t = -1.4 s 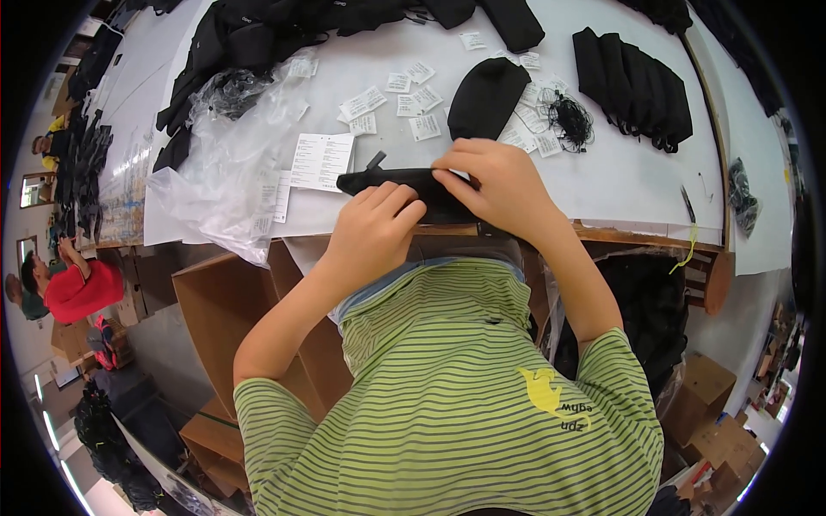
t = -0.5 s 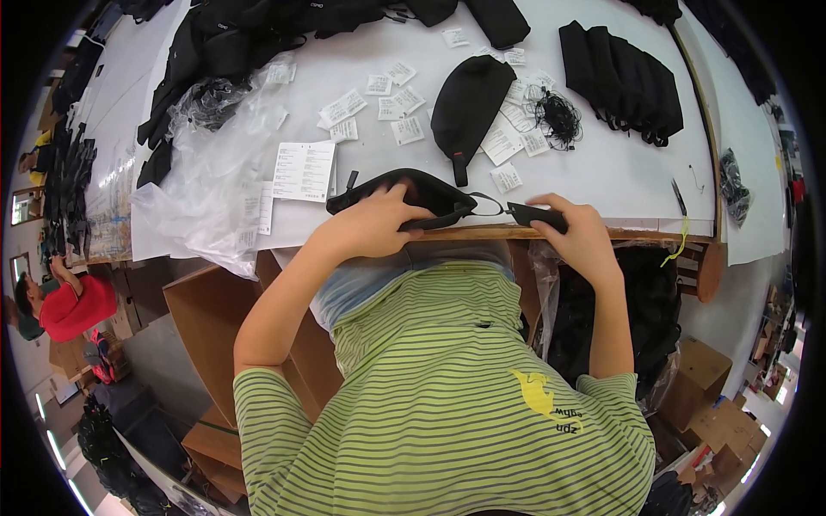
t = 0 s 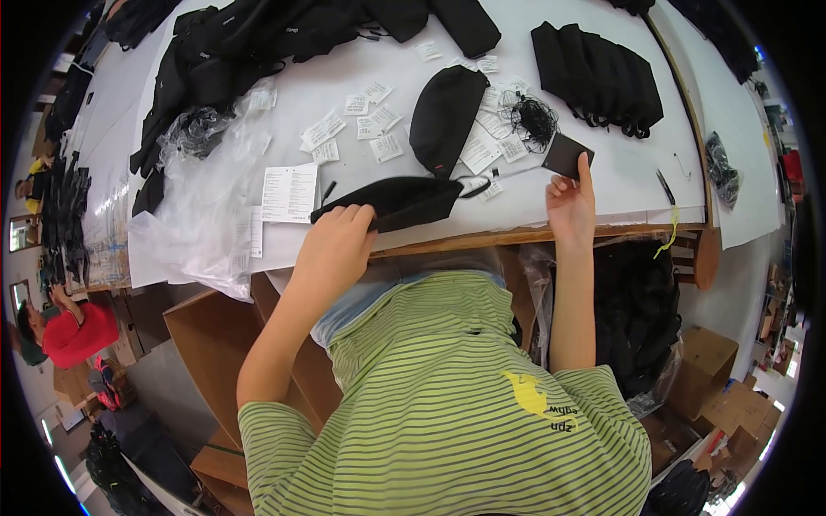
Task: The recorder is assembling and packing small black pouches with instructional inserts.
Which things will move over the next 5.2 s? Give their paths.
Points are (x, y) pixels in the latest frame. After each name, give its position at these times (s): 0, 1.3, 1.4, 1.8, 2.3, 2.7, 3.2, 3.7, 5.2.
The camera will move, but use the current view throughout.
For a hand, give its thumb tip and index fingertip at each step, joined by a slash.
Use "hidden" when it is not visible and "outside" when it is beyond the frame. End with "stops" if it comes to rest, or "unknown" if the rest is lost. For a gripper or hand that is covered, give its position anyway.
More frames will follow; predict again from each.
black zippered pouch: (391, 204) (389, 208) (380, 204) (378, 214) (393, 199) (342, 180) (331, 195) (324, 199) (329, 211)
black hang tag with white insert: (567, 156) hidden hidden hidden hidden (365, 185) hidden hidden hidden
small white desiccant packet: hidden hidden hidden (314, 135) (395, 188) hidden hidden hidden hidden
left hand: (377, 240)/(371, 225) (383, 227)/(369, 207) (393, 230)/(391, 210) (327, 138)/(314, 125) (393, 194)/(385, 181) (345, 231)/(332, 176) (349, 210)/(333, 187) (334, 207)/(319, 191) (310, 200)/(332, 203)
right hand: (579, 156)/(565, 155) (396, 204)/(413, 198) (397, 216)/(415, 207) (419, 228)/(423, 215) (418, 215)/(416, 200) (392, 215)/(398, 199) (440, 199)/(432, 194) (422, 218)/(420, 196) (391, 272)/(391, 258)

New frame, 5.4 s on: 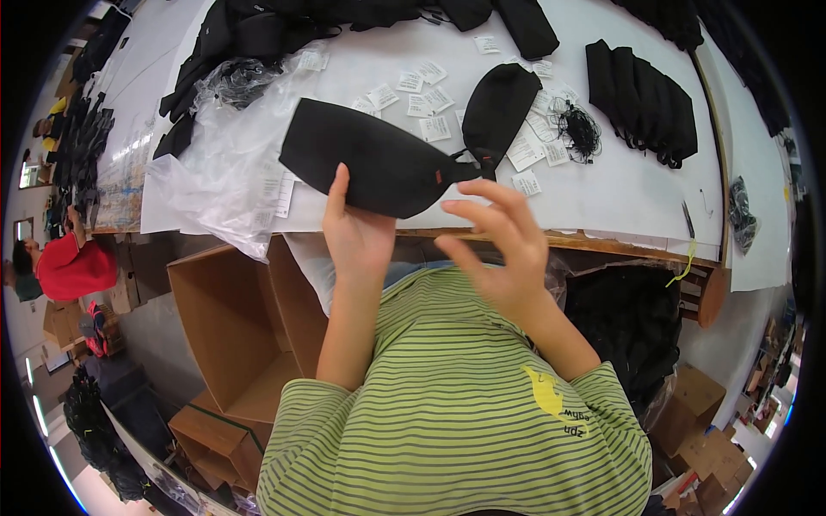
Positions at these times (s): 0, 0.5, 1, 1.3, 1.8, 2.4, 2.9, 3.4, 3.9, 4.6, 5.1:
black zippered pouch: (372, 159) (439, 165) (633, 99) (718, 124) (694, 128) stops
black hang tag with white insert: (332, 155) (332, 155) (332, 155) (332, 155) (332, 155) (363, 135) (384, 164) (398, 173) (383, 166) (414, 181) (429, 177)
thin black tag string: hidden hidden hidden hidden hidden hidden (539, 131) (467, 195) (455, 190) (440, 191) (454, 172)
left hand: (337, 168)/(357, 145) (403, 179)/(375, 142) (370, 162)/(365, 138) (323, 170)/(297, 141) (317, 164)/(280, 148) (311, 162)/(301, 168) (368, 174)/(355, 177) (440, 188)/(424, 157) (421, 175)/(411, 156) (436, 190)/(424, 165) (438, 183)/(427, 173)
right hand: (443, 244)/(452, 204) (489, 191)/(490, 165) (662, 141)/(659, 136) (723, 151)/(716, 152) (707, 146)/(719, 162) (520, 125)/(528, 121) (542, 129)/(544, 131) (483, 195)/(491, 194) (489, 205)/(496, 206) (444, 202)/(446, 192) (455, 182)/(458, 177)

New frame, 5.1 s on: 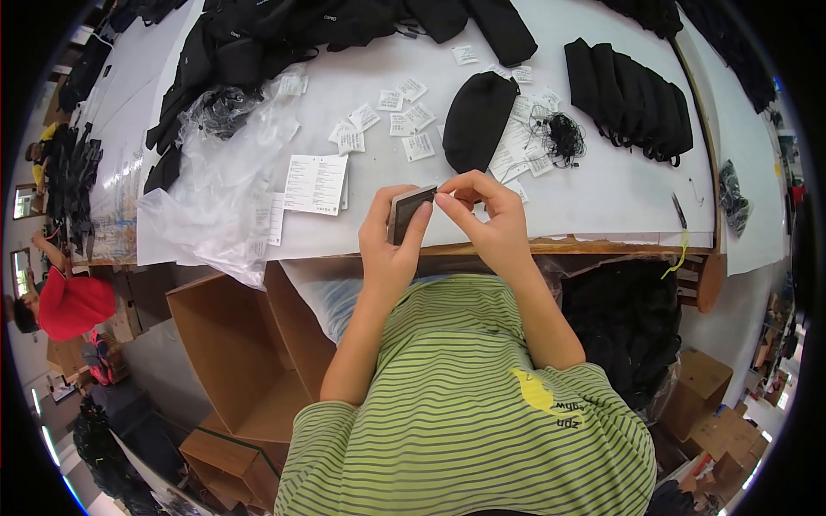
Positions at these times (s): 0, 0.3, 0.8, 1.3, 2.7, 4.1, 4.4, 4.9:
black zippered pouch: (479, 121) (479, 121) (479, 121) (479, 121) (434, 147) (423, 158) stops
black hang tag with white insert: (412, 213) (413, 216) (421, 211) (440, 262) (455, 214) (424, 233) (436, 230) (433, 228)
thin black tag string: (440, 192) (441, 197) (446, 197) (462, 236) (448, 203) (406, 208) (418, 209) (414, 213)
left hand: (425, 205)/(414, 195) (425, 208)/(415, 204) (421, 213)/(422, 199) (444, 242)/(446, 244) (405, 208)/(401, 206) (395, 210)/(391, 208) (410, 214)/(406, 215) (410, 218)/(406, 218)
right hand: (441, 202)/(444, 197) (444, 207)/(448, 200) (447, 206)/(451, 200) (463, 250)/(468, 243) (475, 208)/(479, 198) (407, 205)/(407, 207) (425, 195)/(420, 198) (420, 202)/(420, 205)

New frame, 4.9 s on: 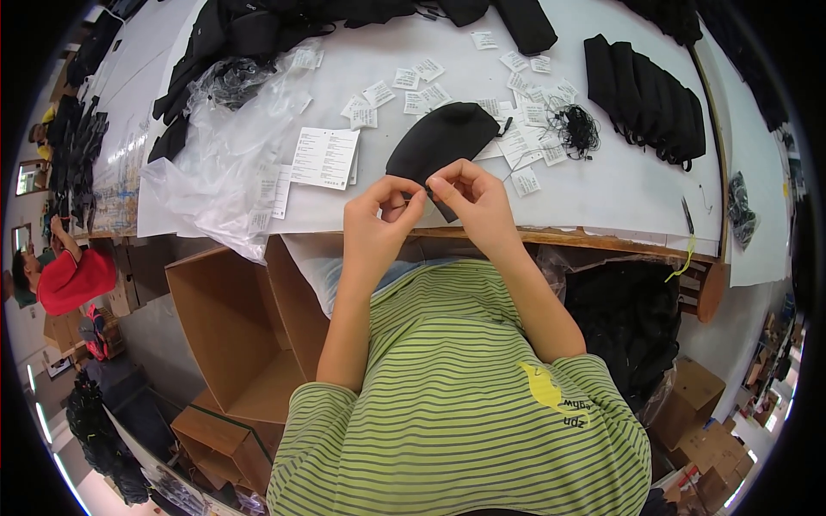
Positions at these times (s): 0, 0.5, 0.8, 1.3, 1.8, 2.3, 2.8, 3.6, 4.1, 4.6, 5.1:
black zippered pouch: (441, 138) (442, 138) (443, 138) (446, 153) (415, 183) (423, 199) (429, 202) (428, 209) (431, 201) (442, 228) (424, 176)
black hang tag with white insert: (445, 206) (445, 207) (446, 207) (483, 218) hidden hidden hidden (570, 290) (581, 122) (534, 103) (520, 93)
thin black tag string: (425, 191) (425, 192) (426, 189) hidden hidden hidden (503, 238) (518, 193) (526, 165) (507, 172) (521, 152)
left hand: (421, 196)/(416, 196) (422, 198)/(416, 197) (424, 194)/(418, 194) (471, 243)/(467, 239) (413, 208)/(426, 192) (413, 221)/(421, 202) (419, 218)/(422, 208) (423, 243)/(422, 191) (417, 233)/(418, 211) (421, 263)/(412, 245) (416, 216)/(413, 202)
right hand: (433, 180)/(432, 184) (433, 180)/(433, 183) (429, 180)/(431, 184) (463, 163)/(479, 172) (451, 207)/(450, 195) (466, 226)/(457, 203) (497, 244)/(515, 205) (556, 253)/(546, 239) (584, 134)/(575, 135) (541, 104)/(528, 120) (521, 104)/(515, 113)

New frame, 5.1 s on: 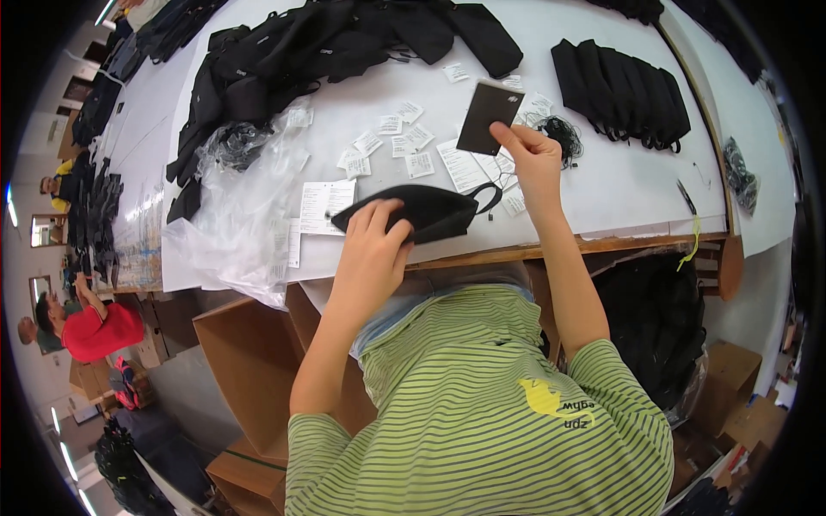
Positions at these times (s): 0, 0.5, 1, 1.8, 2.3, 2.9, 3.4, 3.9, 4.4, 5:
black zippered pouch: (413, 213) (400, 207) (402, 217) (364, 219) (359, 213) (386, 223) (374, 217) (420, 243) (362, 236) (393, 219)
left hand: (415, 250)/(410, 237) (425, 231)/(423, 212) (361, 163)/(352, 154) (380, 227)/(365, 199) (378, 218)/(365, 195) (405, 235)/(393, 202) (386, 217)/(377, 197) (427, 229)/(427, 209) (354, 210)/(368, 204) (350, 214)/(336, 196)
right hand: (493, 129)/(490, 138) (440, 216)/(450, 202) (447, 219)/(453, 207) (424, 235)/(424, 217) (444, 225)/(446, 213) (434, 239)/(445, 239) (457, 204)/(449, 216) (447, 182)/(451, 174) (419, 285)/(425, 271) (453, 242)/(448, 219)

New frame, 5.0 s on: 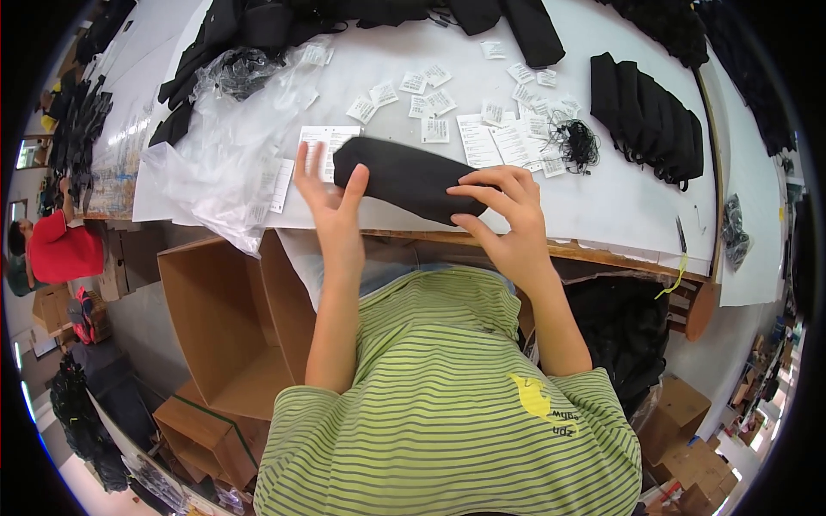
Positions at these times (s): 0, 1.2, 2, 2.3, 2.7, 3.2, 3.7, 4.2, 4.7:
black zippered pouch: (408, 179) (685, 116) (705, 170) (703, 154) stops
black hang tag with white insert: (325, 150) (325, 150) (325, 150) (326, 158) (353, 191) (346, 191) (397, 200) (410, 211) (422, 239)
thin black tag string: (510, 182) (510, 182) (510, 182) (510, 182) (505, 182) (489, 169) (469, 190) (451, 198) (437, 208)
left hand: (356, 165)/(343, 142) (322, 150)/(303, 127) (316, 155)/(284, 135) (314, 153)/(298, 154) (341, 168)/(335, 166) (374, 191)/(348, 171) (415, 203)/(410, 188) (424, 205)/(414, 196) (417, 205)/(424, 206)
right hand: (461, 218)/(461, 193) (700, 167)/(696, 163) (701, 173)/(702, 185) (574, 152)/(577, 145) (514, 176)/(519, 171) (506, 167)/(513, 164) (471, 198)/(476, 192) (441, 199)/(445, 191) (442, 216)/(447, 206)

